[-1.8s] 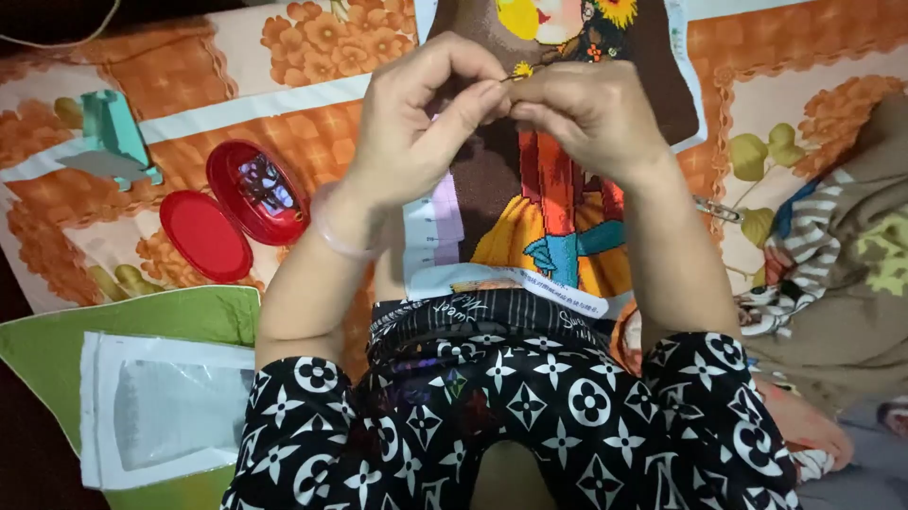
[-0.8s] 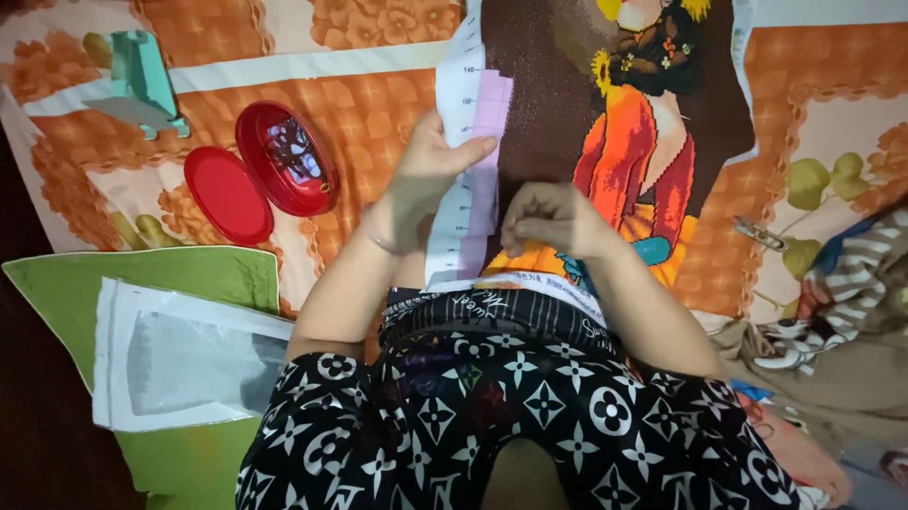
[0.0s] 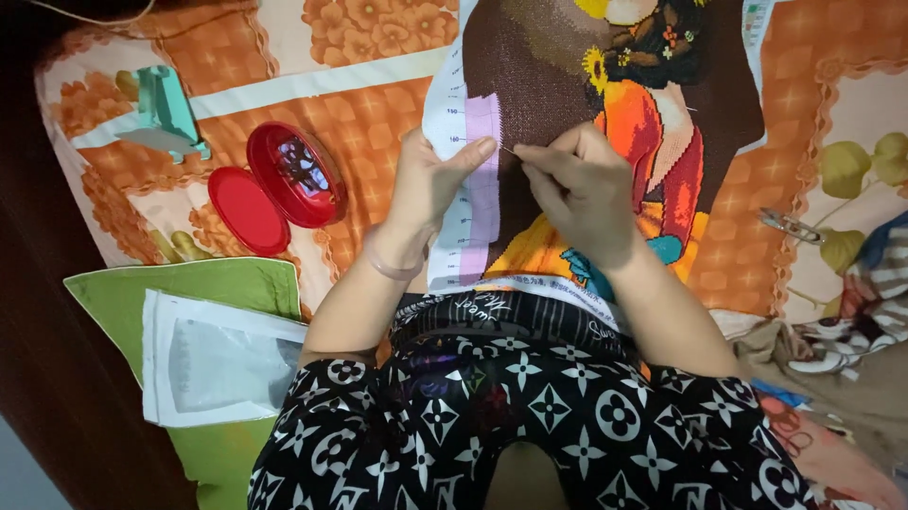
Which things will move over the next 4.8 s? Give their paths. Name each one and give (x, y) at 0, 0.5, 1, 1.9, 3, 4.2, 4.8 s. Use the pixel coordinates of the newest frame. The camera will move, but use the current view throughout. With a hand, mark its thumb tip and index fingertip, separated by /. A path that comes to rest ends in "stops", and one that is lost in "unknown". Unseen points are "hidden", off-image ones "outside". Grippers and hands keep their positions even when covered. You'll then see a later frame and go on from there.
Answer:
right hand: (535, 156)/(518, 150) (533, 156)/(515, 153) (536, 154)/(518, 149) (537, 135)/(527, 144) (525, 140)/(522, 145) (546, 144)/(522, 143) (536, 145)/(526, 147)

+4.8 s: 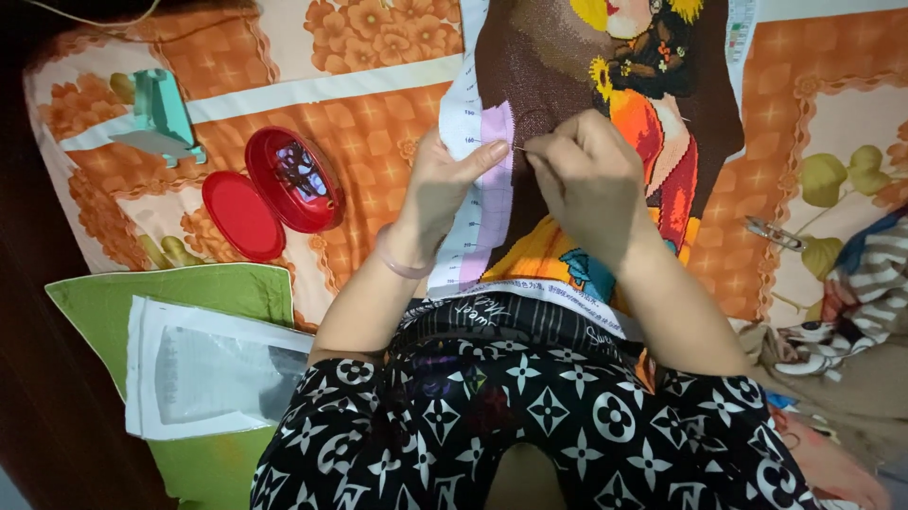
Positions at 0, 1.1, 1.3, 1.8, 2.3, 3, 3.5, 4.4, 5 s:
right hand: (540, 145)/(531, 147) (530, 144)/(530, 144) (518, 147)/(510, 147) (545, 208)/(529, 245) (540, 140)/(522, 141) (533, 138)/(524, 142) (537, 135)/(529, 139) (553, 139)/(536, 148) (536, 141)/(519, 138)

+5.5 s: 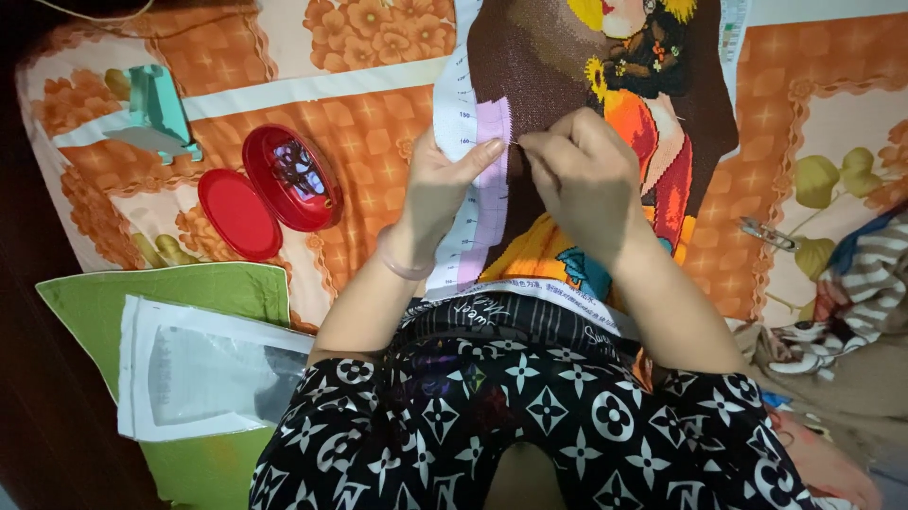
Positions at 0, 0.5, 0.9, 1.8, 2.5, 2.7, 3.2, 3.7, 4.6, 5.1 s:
cross-stitch fabric with a woman's portrait: (602, 113) (598, 113) (603, 112) (598, 132) (606, 124) stops
left hand: (508, 139)/(497, 129) (505, 140)/(495, 133) (510, 145)/(499, 136) (523, 154)/(512, 129) (516, 142)/(511, 128) (515, 145)/(509, 132) (517, 145)/(510, 127) (518, 144)/(513, 128) (518, 147)/(511, 126) (523, 150)/(513, 130)
right hand: (541, 139)/(523, 142) (538, 134)/(530, 136) (523, 135)/(524, 135) (542, 227)/(534, 228) (554, 157)/(538, 151) (559, 160)/(535, 147) (549, 146)/(539, 145) (555, 138)/(540, 147) (556, 143)/(540, 147) (524, 141)/(518, 152)

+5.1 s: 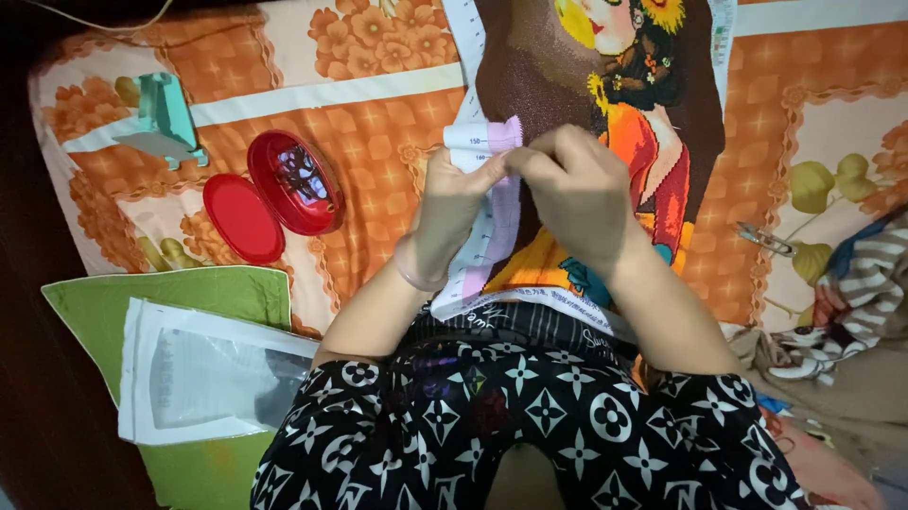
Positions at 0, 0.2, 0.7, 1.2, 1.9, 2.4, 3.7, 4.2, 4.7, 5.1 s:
cross-stitch fabric with a woman's portrait: (602, 127) (597, 121) (590, 133) (590, 136) (588, 138) (590, 135) (590, 127) (594, 126) (591, 138) (583, 139)
sewing needle with dark thread: hidden hidden hidden (538, 179) (532, 174) (528, 171) (518, 163) stops
left hand: (520, 154)/(510, 134) (512, 151)/(500, 140) (508, 154)/(492, 140) (501, 161)/(495, 152) (506, 155)/(493, 148) (507, 159)/(494, 148) (507, 161)/(494, 149) (507, 168)/(495, 151) (507, 169)/(492, 156) (482, 134)/(484, 145)
right hand: (520, 144)/(515, 156) (552, 153)/(543, 165) (549, 290)/(515, 288) (550, 186)/(546, 181) (591, 231)/(570, 242) (551, 173)/(538, 168) (542, 148)/(533, 157) (526, 158)/(526, 156) (607, 176)/(599, 186) (555, 241)/(537, 250)

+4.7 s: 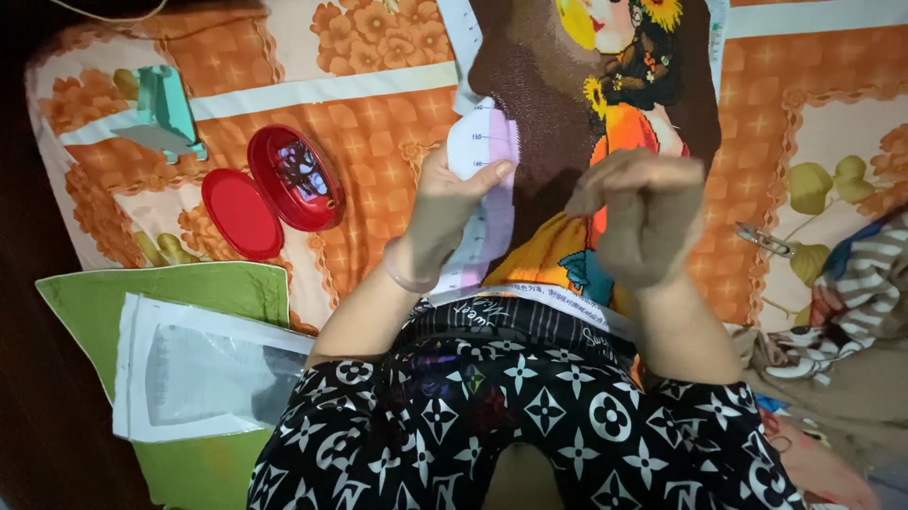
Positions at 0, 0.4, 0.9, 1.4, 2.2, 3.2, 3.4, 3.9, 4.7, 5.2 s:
cross-stitch fabric with a woman's portrait: (596, 136) (589, 137) (597, 123) (597, 118) (597, 117) (601, 121) (586, 125) (586, 128) (595, 118) (598, 122)
sewing needle with dark thread: (524, 165) (524, 166) (522, 168) (516, 141) (519, 145) hidden hidden (596, 141) (526, 143) (518, 146)
left hand: (511, 166)/(497, 153) (488, 130)/(489, 141) (497, 135)/(481, 85) (504, 137)/(489, 98) (506, 138)/(499, 121) (508, 145)/(506, 125) (506, 146)/(504, 121) (500, 140)/(499, 127) (509, 148)/(505, 124) (508, 150)/(504, 126)
right hand: (614, 173)/(606, 183) (559, 238)/(541, 247) (544, 164)/(537, 164) (544, 151)/(528, 139) (541, 136)/(532, 142) (536, 125)/(525, 132) (638, 93)/(633, 91) (656, 127)/(662, 128) (548, 151)/(537, 141) (550, 153)/(531, 144)

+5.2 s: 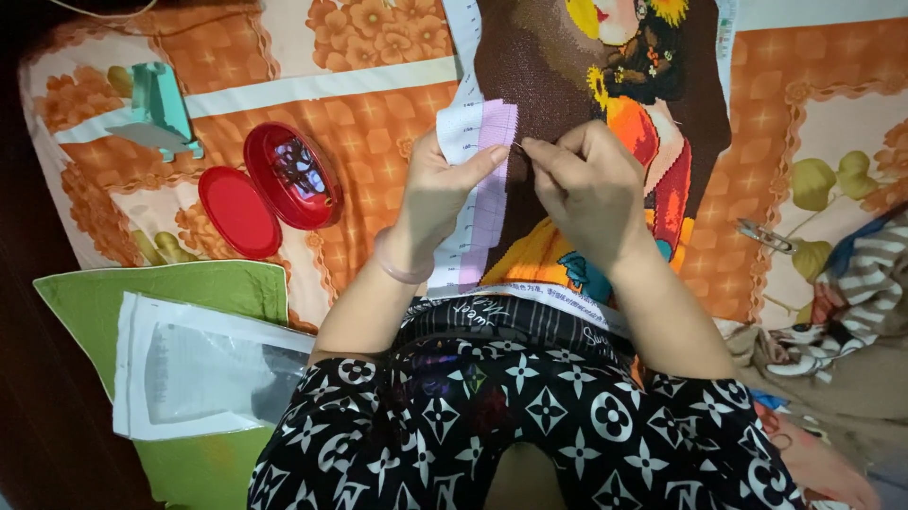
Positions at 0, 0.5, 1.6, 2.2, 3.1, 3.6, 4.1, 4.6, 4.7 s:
sewing needle with dark thread: (518, 143) (522, 145) (534, 164) (527, 153) (526, 151) (521, 153) stops
left hand: (507, 147)/(503, 123) (508, 140)/(503, 127) (526, 156)/(516, 130) (513, 147)/(504, 119) (518, 147)/(510, 122) (524, 152)/(516, 130) (514, 145)/(507, 126) stops
right hand: (550, 150)/(531, 142) (547, 132)/(534, 139) (549, 157)/(544, 159) (553, 151)/(536, 150) (563, 146)/(534, 147) (540, 147)/(530, 144) (647, 137)/(646, 134) (548, 145)/(534, 144) (549, 144)/(533, 143)

